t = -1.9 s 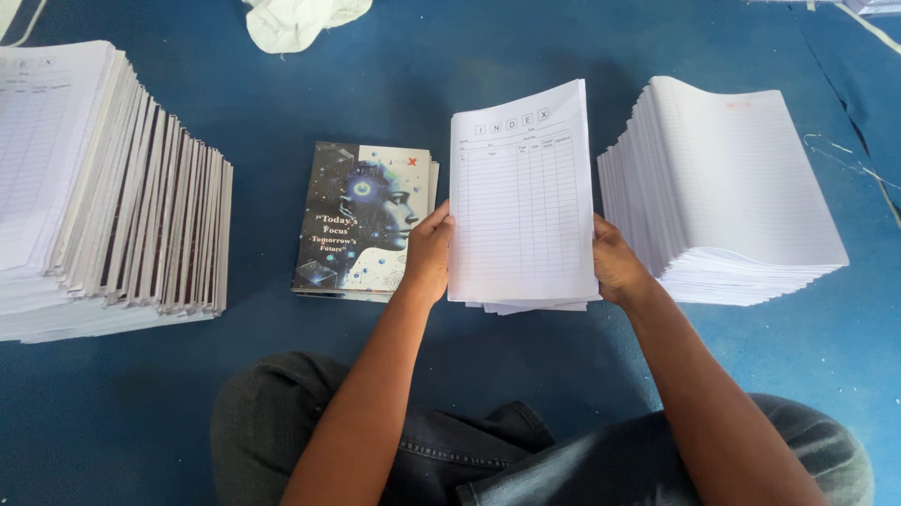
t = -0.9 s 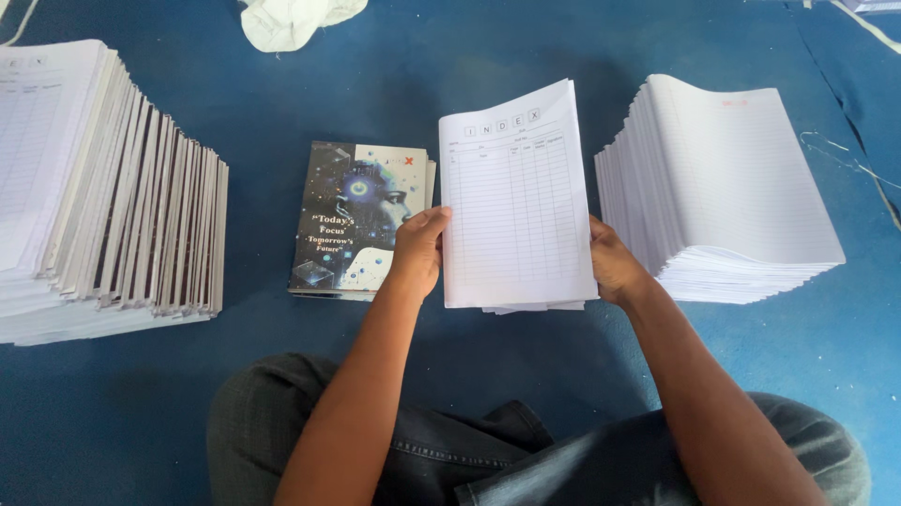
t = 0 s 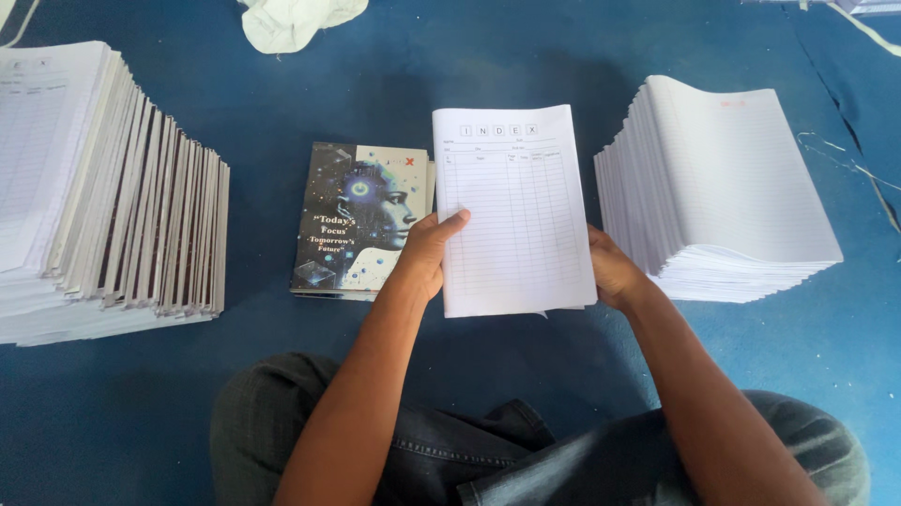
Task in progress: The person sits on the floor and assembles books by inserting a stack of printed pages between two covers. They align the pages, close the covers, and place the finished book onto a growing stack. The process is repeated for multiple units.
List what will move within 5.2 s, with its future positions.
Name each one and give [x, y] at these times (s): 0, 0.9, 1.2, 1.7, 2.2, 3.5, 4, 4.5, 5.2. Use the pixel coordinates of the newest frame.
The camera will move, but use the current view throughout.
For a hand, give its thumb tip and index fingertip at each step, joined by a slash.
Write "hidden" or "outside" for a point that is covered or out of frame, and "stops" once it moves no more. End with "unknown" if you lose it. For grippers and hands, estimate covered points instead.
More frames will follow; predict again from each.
bundle of white index pages: [512, 211] [516, 222] [521, 219] [516, 216] [515, 219] [484, 232] [478, 235] [484, 223] [478, 221]
book cover with robot face: [362, 216] [362, 216] [362, 216] [362, 216] [362, 216] [385, 218] [401, 215] [398, 191] [466, 214]
left hand: [467, 213]/[471, 215] [476, 219]/[481, 221] [474, 219]/[480, 218] [469, 216]/[472, 219] [434, 230]/[408, 216] [443, 248]/[434, 251] [392, 226]/[377, 201] [362, 213]/[335, 197] [391, 211]/[387, 181]
right hand: [552, 229]/[552, 219] [551, 233]/[550, 233] [548, 236]/[554, 220] [545, 236]/[552, 212] [544, 241]/[542, 222] [495, 251]/[496, 235] [490, 256]/[490, 242] [497, 246]/[497, 231] [503, 244]/[497, 225]

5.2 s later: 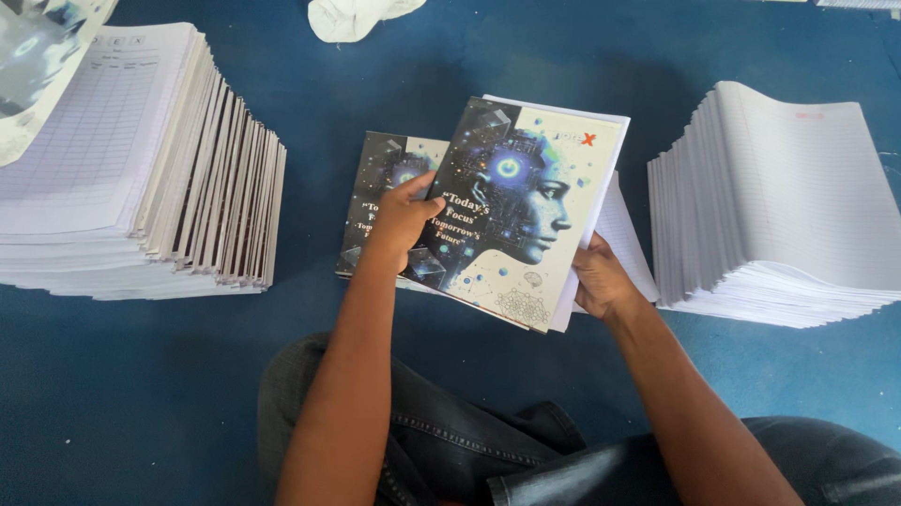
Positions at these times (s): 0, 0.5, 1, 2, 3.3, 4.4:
bundle of white index pages: [527, 219] [528, 220] [530, 222] [532, 219] [363, 60] [78, 107]
book cover with robot face: [517, 211] [524, 214] [534, 209] [537, 203] [368, 36] [87, 97]
left hand: [442, 203]/[440, 173] [452, 206]/[452, 172] [462, 204]/[461, 172] [471, 209]/[475, 208] [272, 6]/[273, 24] outside
right hand: [551, 245]/[545, 225] [551, 243]/[546, 227] [558, 245]/[554, 236] [579, 225]/[571, 204] [454, 62]/[440, 61] [145, 109]/[162, 106]

